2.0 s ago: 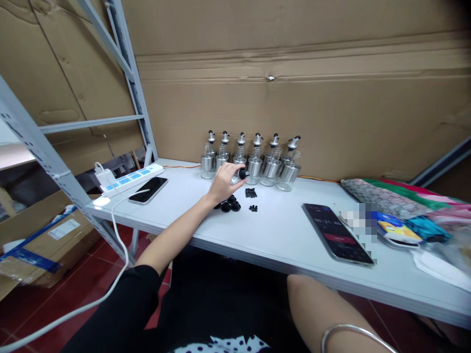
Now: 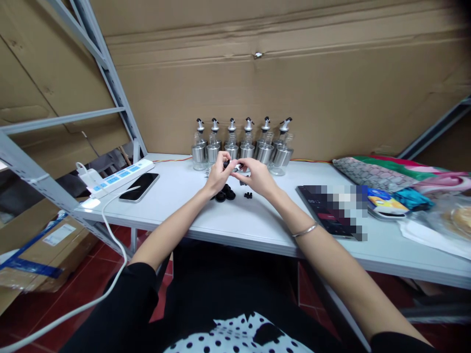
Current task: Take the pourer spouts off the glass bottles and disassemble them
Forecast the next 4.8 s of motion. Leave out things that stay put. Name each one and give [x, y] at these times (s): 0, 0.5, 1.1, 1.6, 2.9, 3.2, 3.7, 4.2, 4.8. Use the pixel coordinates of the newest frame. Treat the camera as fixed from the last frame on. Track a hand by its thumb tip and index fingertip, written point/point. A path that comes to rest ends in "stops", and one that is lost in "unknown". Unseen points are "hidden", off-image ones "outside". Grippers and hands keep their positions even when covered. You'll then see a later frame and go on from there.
black ribbed spout stopper: [227, 163] hidden hidden [229, 172] [229, 174] [229, 174] [230, 175] [230, 175] hidden
black spout flip cap: hidden hidden [259, 155] [251, 177] [254, 178] [254, 179] [251, 179] stops
left hand: [234, 161]/[231, 161] [237, 162]/[231, 175] [232, 161]/[231, 172] [234, 169]/[234, 175] [236, 171]/[234, 177] [236, 171]/[234, 178] [235, 171]/[234, 177] [243, 175]/[238, 175] [239, 171]/[239, 176]
right hand: [232, 172]/[233, 165] [236, 168]/[237, 168] [263, 152]/[255, 157] [251, 174]/[249, 178] [258, 177]/[257, 179] [260, 177]/[258, 179] [256, 179]/[252, 179] [254, 177]/[251, 178] [243, 163]/[242, 170]

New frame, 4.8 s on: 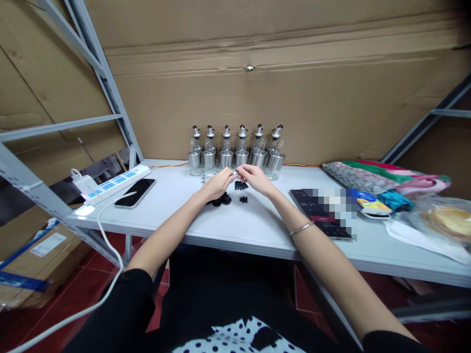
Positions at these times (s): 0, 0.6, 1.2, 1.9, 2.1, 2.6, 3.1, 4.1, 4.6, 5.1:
small black spout tip: hidden hidden hidden hidden hidden hidden hidden [258, 205] [252, 199] [247, 194]
right hand: [238, 168]/[237, 175] [237, 171]/[239, 178] [239, 172]/[243, 180] [236, 172]/[241, 182] [237, 174]/[240, 183] [237, 178]/[238, 182] [237, 181]/[236, 183] [241, 177]/[242, 178] [260, 208]/[261, 203] [253, 192]/[247, 195]

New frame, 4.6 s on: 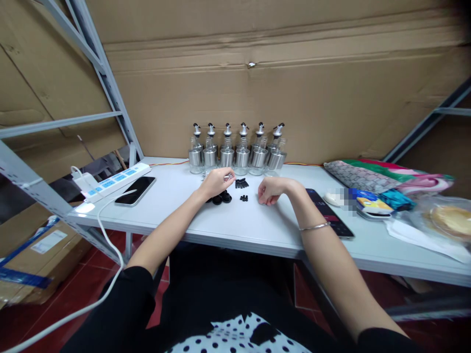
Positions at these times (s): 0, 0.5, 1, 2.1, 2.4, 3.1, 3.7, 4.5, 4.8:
silver metal spout body: [227, 176] [228, 177] [228, 177] [230, 174] [232, 169] [234, 168] [232, 171] [235, 173] [238, 174]
left hand: [234, 178]/[233, 180] [235, 179]/[234, 180] [235, 179]/[234, 180] [231, 164]/[232, 166] [228, 162]/[227, 162] [240, 177]/[239, 163] [237, 177]/[238, 164] [241, 176]/[233, 176] [243, 179]/[232, 180]
right hand: [261, 207]/[262, 202] [253, 191]/[247, 193] [244, 192]/[248, 196] [227, 182]/[229, 183] [230, 177]/[228, 176] [237, 162]/[238, 172] [233, 168]/[237, 170] [240, 170]/[241, 172] [241, 165]/[244, 174]

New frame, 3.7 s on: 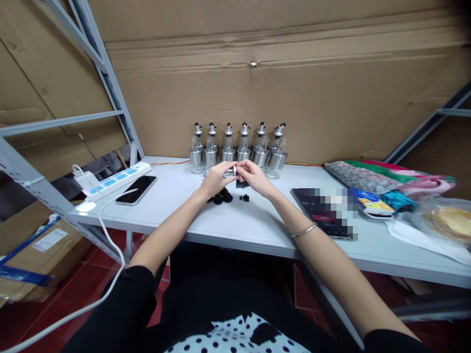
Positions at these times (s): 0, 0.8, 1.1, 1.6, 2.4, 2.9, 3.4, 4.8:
black ribbed spout stopper: hidden hidden hidden [246, 175] [244, 171] [244, 175] [237, 163] [232, 164]
left hand: [238, 177]/[239, 164] [242, 176]/[234, 176] [244, 178]/[233, 180] [243, 176]/[232, 186] [242, 175]/[234, 180] [242, 182]/[234, 178] [231, 162]/[221, 172] [227, 151]/[217, 169]
right hand: [234, 168]/[238, 169] [241, 169]/[242, 171] [242, 165]/[245, 174] [242, 156]/[252, 176] [241, 157]/[247, 178] [237, 165]/[249, 178] [236, 153]/[239, 172] [234, 168]/[230, 164]

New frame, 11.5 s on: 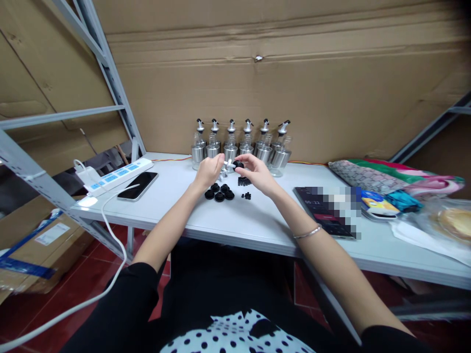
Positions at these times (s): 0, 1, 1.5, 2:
silver metal spout body: [227, 165] [217, 171] stops
black ribbed spout stopper: [238, 165] [234, 169] [227, 184] [226, 189]
left hand: [223, 154]/[223, 165] [214, 168]/[211, 168] stops
right hand: [235, 170]/[236, 162] [236, 170]/[236, 162] [225, 186]/[220, 186] [223, 192]/[217, 191]

